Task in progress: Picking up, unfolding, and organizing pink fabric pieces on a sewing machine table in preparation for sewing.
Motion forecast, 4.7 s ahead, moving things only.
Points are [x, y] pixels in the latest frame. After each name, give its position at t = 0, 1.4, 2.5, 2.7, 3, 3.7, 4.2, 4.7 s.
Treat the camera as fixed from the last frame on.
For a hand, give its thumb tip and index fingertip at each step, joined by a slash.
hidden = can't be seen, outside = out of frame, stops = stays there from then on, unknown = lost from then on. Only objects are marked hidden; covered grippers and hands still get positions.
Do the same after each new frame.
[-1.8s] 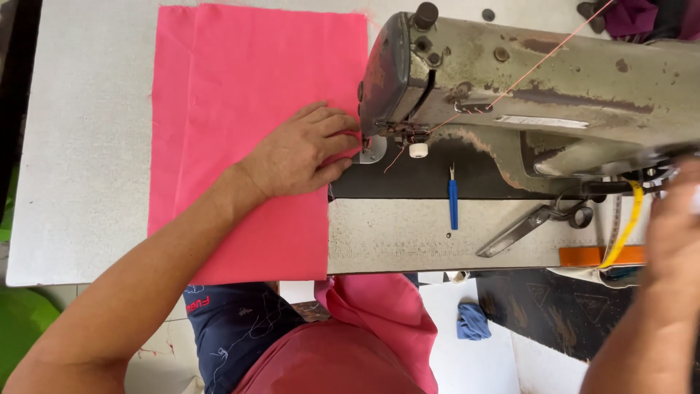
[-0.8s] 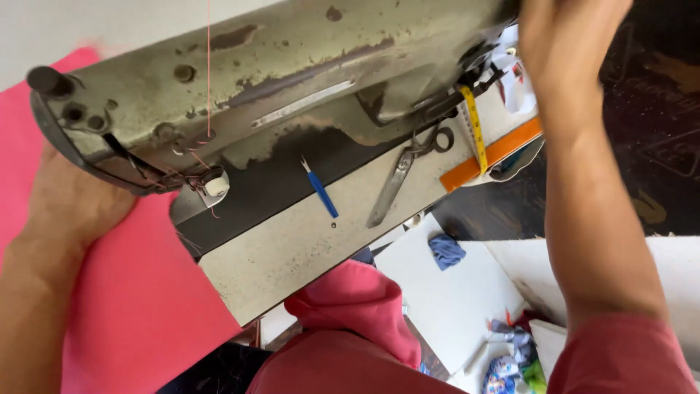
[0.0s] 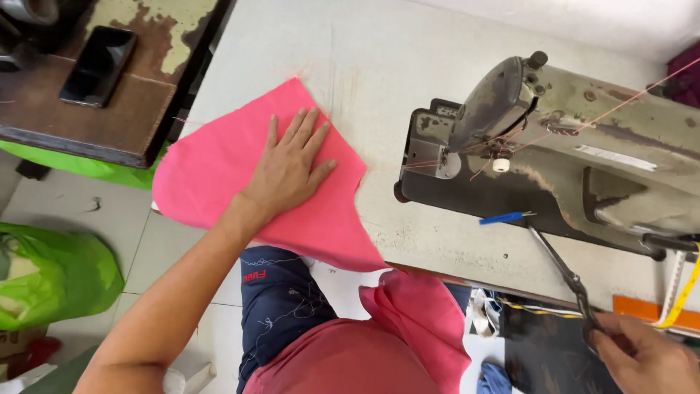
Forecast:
pink fabric piece: [268, 186] [280, 175] [332, 195] [344, 197] [341, 171] [348, 165] stops
metal scissors: [574, 285] [567, 216] stops
left hand: [334, 163]/[327, 124] [306, 119]/[276, 80] [369, 93]/[369, 78] [366, 86]/[366, 85] [363, 82]/[359, 84] [369, 83]/[361, 73] [396, 89]/[388, 86] [353, 94]/[362, 93]
right hand: [595, 330]/[590, 319] [561, 254]/[571, 247] [344, 298]/[335, 298] [411, 299]/[407, 284] [398, 202]/[396, 180] [392, 176]/[398, 149] [378, 182]/[407, 144] [376, 184]/[413, 139]

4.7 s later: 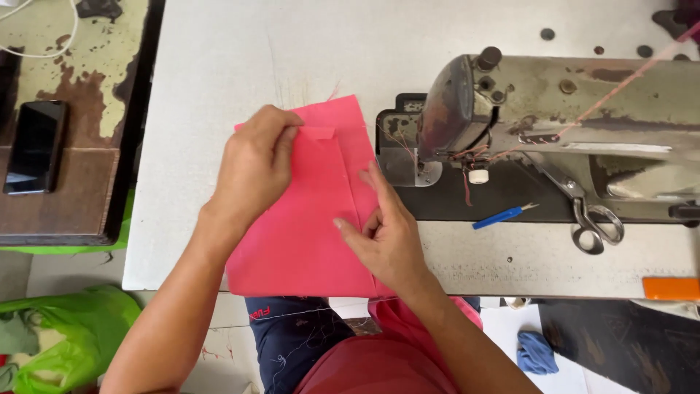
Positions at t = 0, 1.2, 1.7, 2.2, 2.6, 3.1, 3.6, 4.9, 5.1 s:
pink fabric piece: [306, 208] [352, 250] [355, 249] [346, 236] [351, 230] [353, 229] [359, 236] [356, 235] [355, 232]
metal scissors: [574, 194] [574, 194] [574, 194] [574, 194] [574, 194] [574, 194] [574, 194] [420, 263] [415, 244]
left hand: [292, 129]/[302, 125] [373, 179]/[361, 186] [377, 176]/[372, 171] [405, 213]/[394, 180] [416, 214]/[411, 177] [418, 209]/[413, 173] [351, 202]/[345, 191] [404, 160]/[395, 168] [404, 159]/[398, 166]
right hand: [342, 222]/[374, 162] [415, 318]/[405, 304] [416, 318]/[409, 299] [423, 173]/[430, 164] [429, 163]/[427, 164] [443, 154]/[448, 153] [483, 310]/[469, 313] [428, 296]/[430, 258] [411, 270]/[420, 239]

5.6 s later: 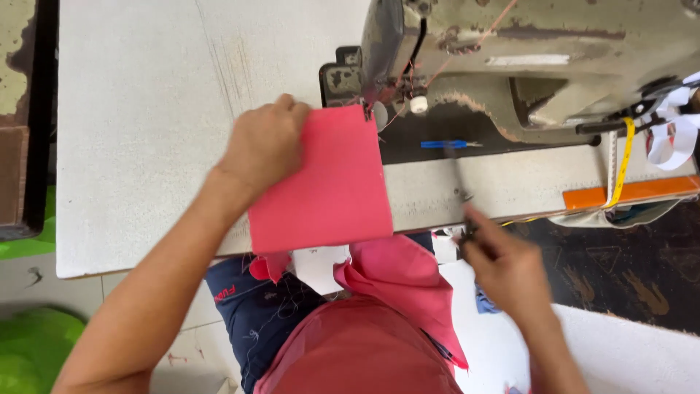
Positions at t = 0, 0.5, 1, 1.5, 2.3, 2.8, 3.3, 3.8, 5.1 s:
pink fabric piece: [323, 181] [314, 182] [314, 192] [315, 188] [313, 189] [313, 187] [310, 181] [309, 173] [304, 163]
metal scissors: [464, 197] [516, 160] stops
left hand: [292, 137]/[299, 120] [257, 150]/[248, 148] [253, 139]/[248, 138] [380, 199]/[366, 152] [255, 195]/[230, 197] [248, 195]/[239, 214] [248, 198]/[245, 192] [386, 220]/[360, 158] [415, 139]/[387, 117]
right hand: [466, 245]/[464, 207] [397, 257]/[396, 244] [373, 277]/[378, 287] [366, 269]/[367, 272] [369, 292]/[378, 309] [367, 297]/[366, 305] [364, 296]/[377, 309] [370, 289]/[375, 298] [362, 271]/[356, 272]

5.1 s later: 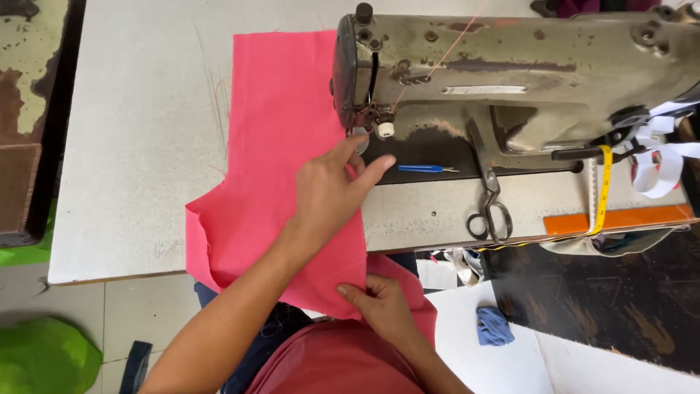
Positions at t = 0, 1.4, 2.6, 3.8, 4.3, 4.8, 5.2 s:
metal scissors: [490, 184] [490, 184] [490, 184] [490, 184] [484, 159] [432, 214] [475, 206]
left hand: [386, 159]/[364, 139] [327, 223]/[315, 198] [355, 246]/[333, 190] [253, 380]/[252, 389] [318, 299]/[308, 331] [285, 373]/[300, 370] outside/[165, 393]
right hand: [340, 288]/[336, 288] [347, 298]/[344, 312] [358, 292]/[351, 315] [409, 263]/[395, 259] [467, 151]/[475, 143] [373, 209]/[387, 196] [415, 197]/[422, 186]

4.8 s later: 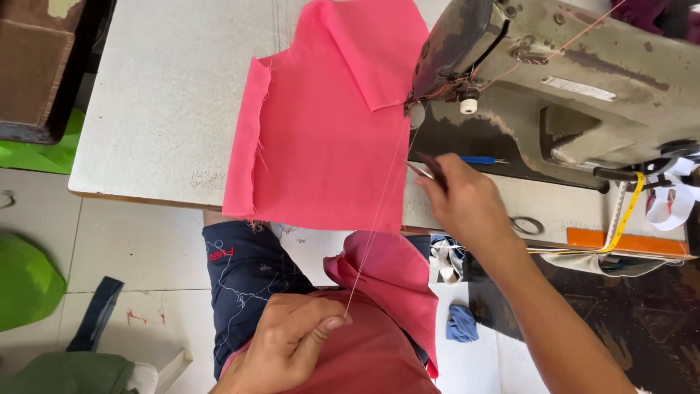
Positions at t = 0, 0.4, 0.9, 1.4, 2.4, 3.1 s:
pink fabric piece: [328, 126] [328, 126] [328, 126] [332, 123] [329, 98] [329, 88]
metal scissors: [476, 199] [514, 200] [548, 188] [554, 189] stops
left hand: [337, 319]/[346, 319] [151, 328]/[162, 328] [210, 331]/[208, 342] [403, 204]/[402, 151] [399, 178]/[389, 174] [393, 187]/[401, 155]
right hand: [422, 181]/[438, 172] [461, 180]/[469, 171] [519, 172]/[515, 149] [406, 223]/[402, 201] [415, 214]/[417, 182] [400, 189]/[407, 161]

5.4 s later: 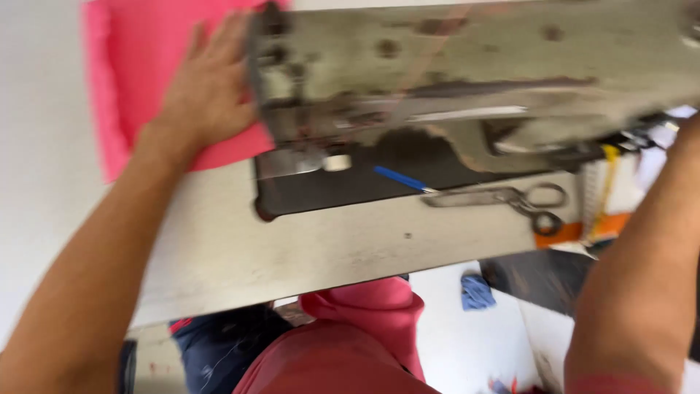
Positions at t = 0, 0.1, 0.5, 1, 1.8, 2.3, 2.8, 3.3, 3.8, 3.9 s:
pink fabric piece: [170, 82] [144, 71] [13, 177] outside [33, 303] [32, 271] [8, 244] outside outside outside
pink fabric piece: [372, 309] [372, 309] [372, 309] [372, 309] [372, 309] [333, 340] [240, 205] [234, 176] stops
metal scissors: [503, 197] [503, 197] [501, 207] [363, 295] [295, 195] [295, 195] [295, 195] [295, 195] hidden hidden
left hand: [273, 104]/[270, 38] [259, 102]/[265, 49] [106, 151]/[56, 111] [102, 235]/[44, 193] [89, 276]/[42, 236] outside outside outside outside outside

